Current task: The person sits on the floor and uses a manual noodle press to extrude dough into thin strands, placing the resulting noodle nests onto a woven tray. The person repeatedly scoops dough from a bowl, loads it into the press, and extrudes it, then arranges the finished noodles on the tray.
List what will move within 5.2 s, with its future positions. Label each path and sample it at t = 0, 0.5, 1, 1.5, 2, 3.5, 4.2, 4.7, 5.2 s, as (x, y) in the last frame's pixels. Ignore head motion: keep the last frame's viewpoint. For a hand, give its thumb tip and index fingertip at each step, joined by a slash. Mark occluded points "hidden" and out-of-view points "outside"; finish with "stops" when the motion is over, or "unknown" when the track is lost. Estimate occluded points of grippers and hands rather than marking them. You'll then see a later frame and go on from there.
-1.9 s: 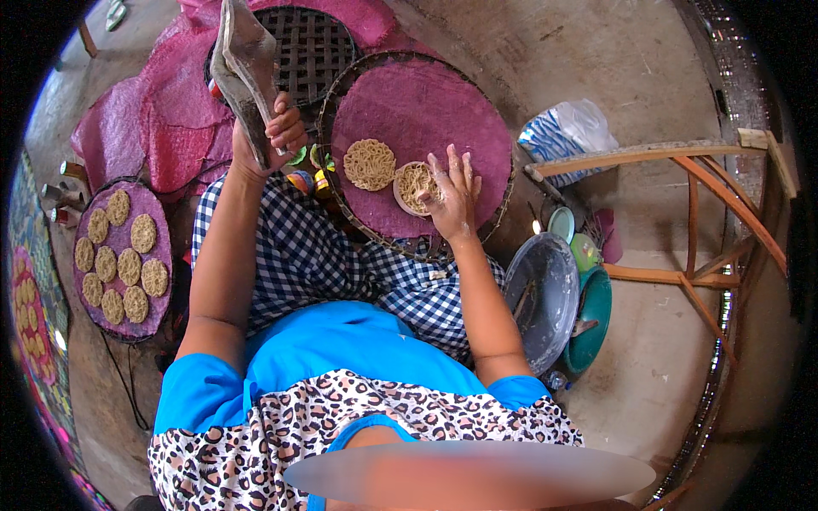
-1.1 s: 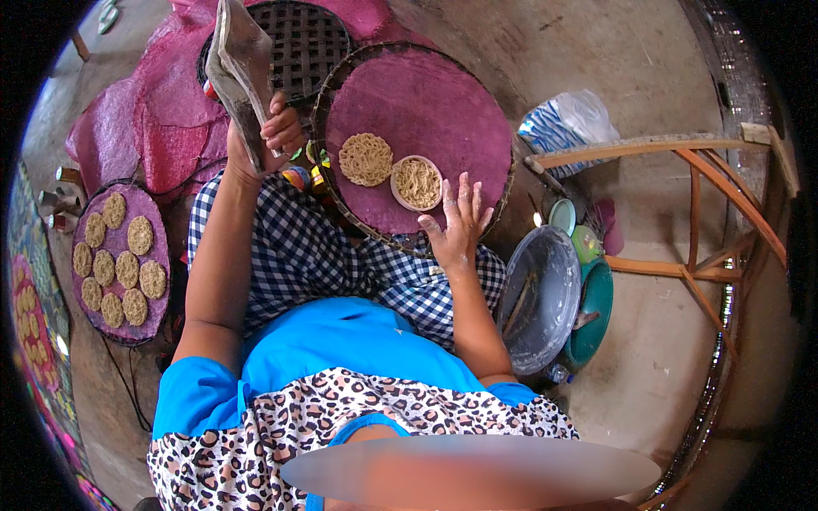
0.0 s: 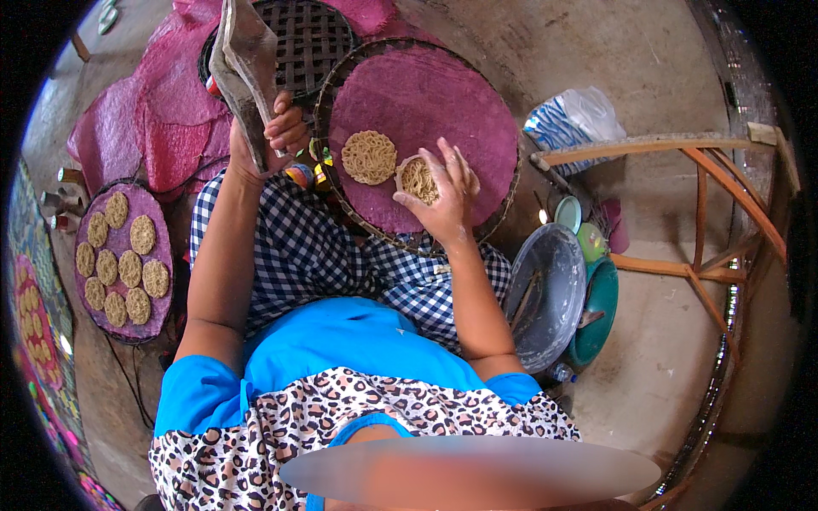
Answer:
wooden noodle press body with red can: (235, 79) (235, 81) (238, 80) (242, 77) (243, 78) (476, 235) (532, 294) (525, 295) (523, 294)
wooden noodle press plunger: (254, 66) (254, 66) (258, 65) (264, 63) (265, 63) (507, 262) (534, 322) (525, 324) (522, 324)
pale pink ring mold: (419, 180) (421, 181) (423, 183) (423, 181) (422, 181) (484, 204) stops
large woven tray with pink liner: (418, 142) (418, 142) (418, 142) (418, 142) (418, 142) (418, 142) (403, 121) (424, 130) (424, 129)
left hand: (263, 94)/(277, 107) (262, 93)/(276, 105) (263, 94)/(278, 106) (266, 96)/(282, 109) (266, 96)/(282, 110) (434, 237)/(441, 274) (308, 152)/(303, 142) (367, 143)/(356, 103) (372, 144)/(355, 100)
right hand: (393, 198)/(425, 152) (396, 200)/(414, 175) (402, 209)/(439, 158) (404, 209)/(456, 142) (402, 204)/(458, 143) (592, 269)/(566, 203) (604, 327)/(600, 285) (593, 326)/(591, 285) (590, 329)/(587, 286)

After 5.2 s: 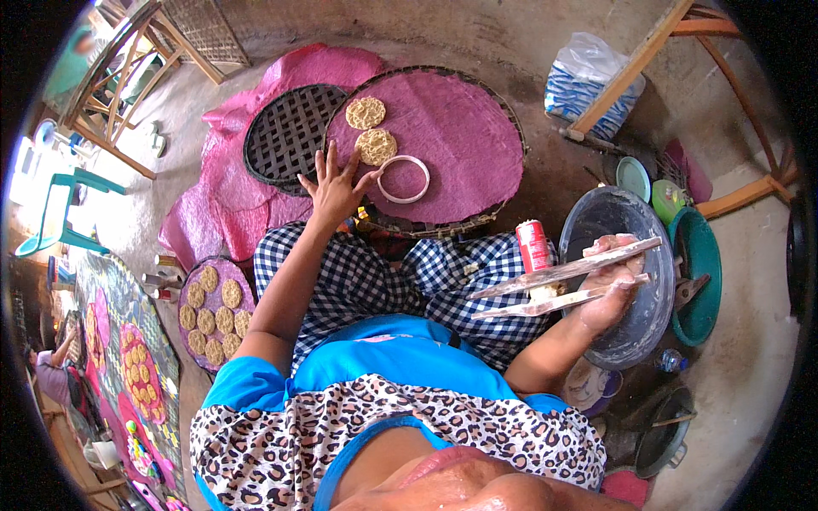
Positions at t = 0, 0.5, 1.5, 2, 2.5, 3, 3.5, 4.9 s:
wooden noodle press body with red can: (537, 266) (475, 229) (454, 147) (420, 89) (276, 110) (182, 205) (175, 226) (197, 222)
wooden noodle press plunger: (547, 300) (497, 247) (493, 143) (494, 165) (360, 207) (258, 240) (255, 254) (273, 250)
lump of dough: hidden hidden (457, 223) (457, 223) (459, 222) (445, 222) (475, 266) (381, 262)
left hand: (376, 178)/(353, 150) (458, 245)/(473, 206) (454, 150)/(458, 132) (439, 87)/(454, 80) (293, 99)/(300, 89) (197, 198)/(194, 175) (190, 219)/(186, 195) (226, 215)/(219, 188)
right hand: (629, 283)/(623, 233) (537, 175)/(518, 146) (495, 173)/(486, 183) (519, 180)/(483, 213) (443, 220)/(473, 202) (443, 220)/(451, 204) (487, 256)/(486, 245) (379, 260)/(381, 258)

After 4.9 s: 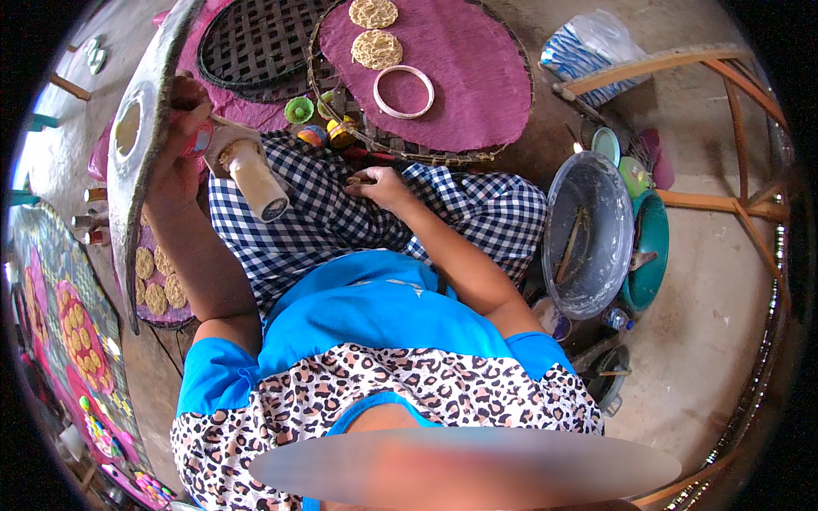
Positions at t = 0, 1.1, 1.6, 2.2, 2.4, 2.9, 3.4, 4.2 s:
wooden noodle press body with red can: (143, 134) (400, 146) (394, 115) (346, 24) (367, 32) (393, 57) (354, 43) (277, 66)
wooden noodle press plunger: (249, 169) hidden (359, 211) (382, 197) (391, 191) (414, 206) (402, 183) (428, 109)
lump of dough: (357, 185) (456, 145) (410, 118) hidden hidden hidden hidden (260, 53)
left hand: (188, 120)/(179, 82) (419, 154)/(417, 110) (419, 135)/(424, 81) (374, 13)/(417, 11) (387, 24)/(418, 19) (433, 56)/(448, 46) (380, 26)/(398, 17) (345, 40)/(352, 10)
right hand: (351, 182)/(352, 180) (432, 168)/(457, 126) (538, 260)/(467, 120) (436, 247)/(391, 141) (425, 243)/(384, 143) (447, 258)/(380, 171) (467, 247)/(410, 151) (408, 134)/(421, 110)

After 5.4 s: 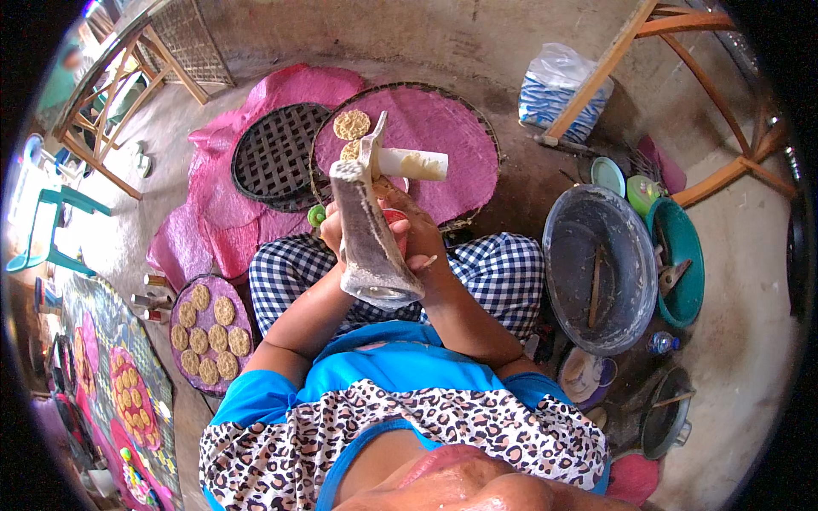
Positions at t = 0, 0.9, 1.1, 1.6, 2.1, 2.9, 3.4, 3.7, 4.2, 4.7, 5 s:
wooden noodle press body with red can: (377, 243) (451, 128) (472, 124) (430, 65) (408, 69) (386, 73) (473, 85) (462, 63) (490, 96) (397, 22) (333, 62)
wooden noodle press plunger: (394, 162) hidden hidden (437, 154) (456, 163) (451, 138) (460, 171) (459, 151) (454, 132) (448, 111) (463, 63)
lump of dough: hidden (452, 126) (479, 118) (445, 89) (406, 59) (385, 65) (482, 77) hidden hidden hidden hidden
left hand: (426, 263)/(404, 223) (466, 125)/(448, 92) (489, 136)/(486, 104) (470, 85)/(472, 59) (458, 90)/(462, 69) (439, 77)/(427, 61) (514, 105)/(505, 75) (495, 76)/(488, 52) (503, 107)/(499, 76) (441, 34)/(434, 15) (373, 59)/(361, 25)
right hand: (387, 216)/(369, 192) (495, 154)/(500, 130) (465, 163)/(489, 115) (613, 149)/(533, 93) (546, 173)/(446, 164) (597, 196)/(511, 141) (462, 180)/(456, 170) (530, 195)/(485, 183) (513, 172)/(517, 69) (617, 170)/(549, 110) (458, 149)/(491, 115)

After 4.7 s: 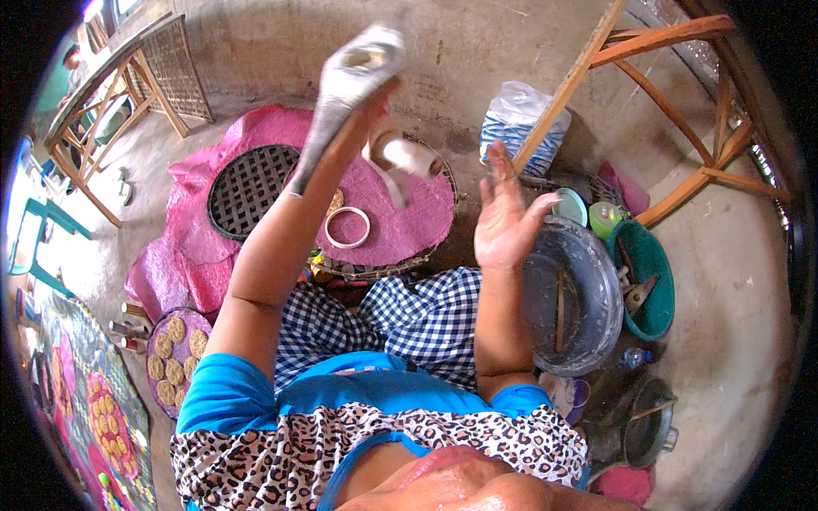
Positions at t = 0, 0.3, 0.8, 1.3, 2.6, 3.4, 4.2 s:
wooden noodle press body with red can: (358, 74) (301, 111) (315, 151) (300, 141) (405, 166) (367, 146) (380, 209)
wooden noodle press plunger: (403, 156) (416, 110) (430, 165) (399, 153) (301, 179) (413, 276) (401, 229)
left hand: (396, 84)/(391, 66) (337, 108)/(327, 77) (323, 139)/(334, 124) (340, 126)/(338, 113) (398, 164)/(399, 141) (396, 160)/(409, 140) (366, 231)/(371, 213)
right hand: (559, 198)/(494, 149) (408, 191)/(442, 157) (407, 205)/(443, 154) (520, 246)/(457, 172) (488, 223)/(408, 163) (448, 219)/(392, 220) (395, 216)/(429, 165)

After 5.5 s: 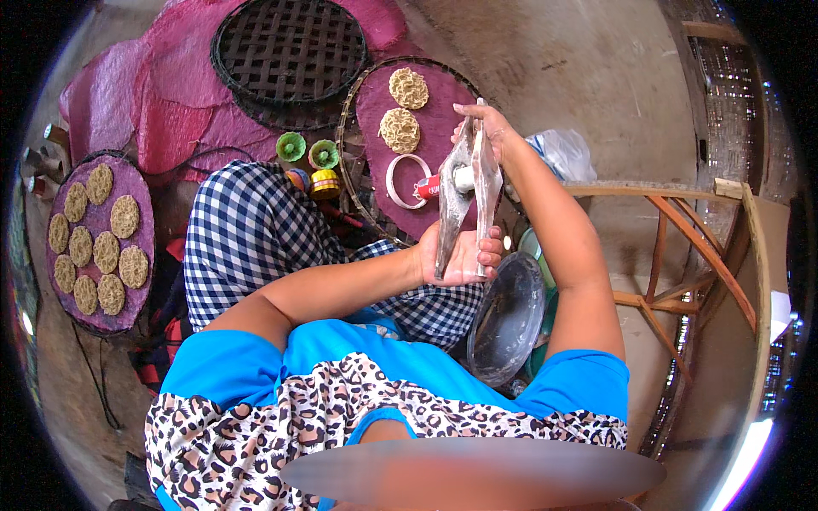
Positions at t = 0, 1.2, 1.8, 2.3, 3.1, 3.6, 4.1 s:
wooden noodle press body with red can: (447, 183) (448, 187) (455, 185) (423, 127) (285, 49) (283, 47) (283, 43)
wooden noodle press plunger: (481, 179) (474, 189) (481, 186) (447, 122) (305, 42) stops
left hand: (471, 213)/(490, 231) (459, 219)/(471, 246) (467, 228)/(460, 255) (431, 161)/(429, 190) (306, 66)/(315, 70) stops
right hand: (455, 112)/(460, 123) (453, 116)/(459, 125) (506, 127)/(464, 128) (426, 178)/(421, 164) (401, 212)/(434, 174) (398, 224)/(428, 187) (386, 207)/(451, 160)

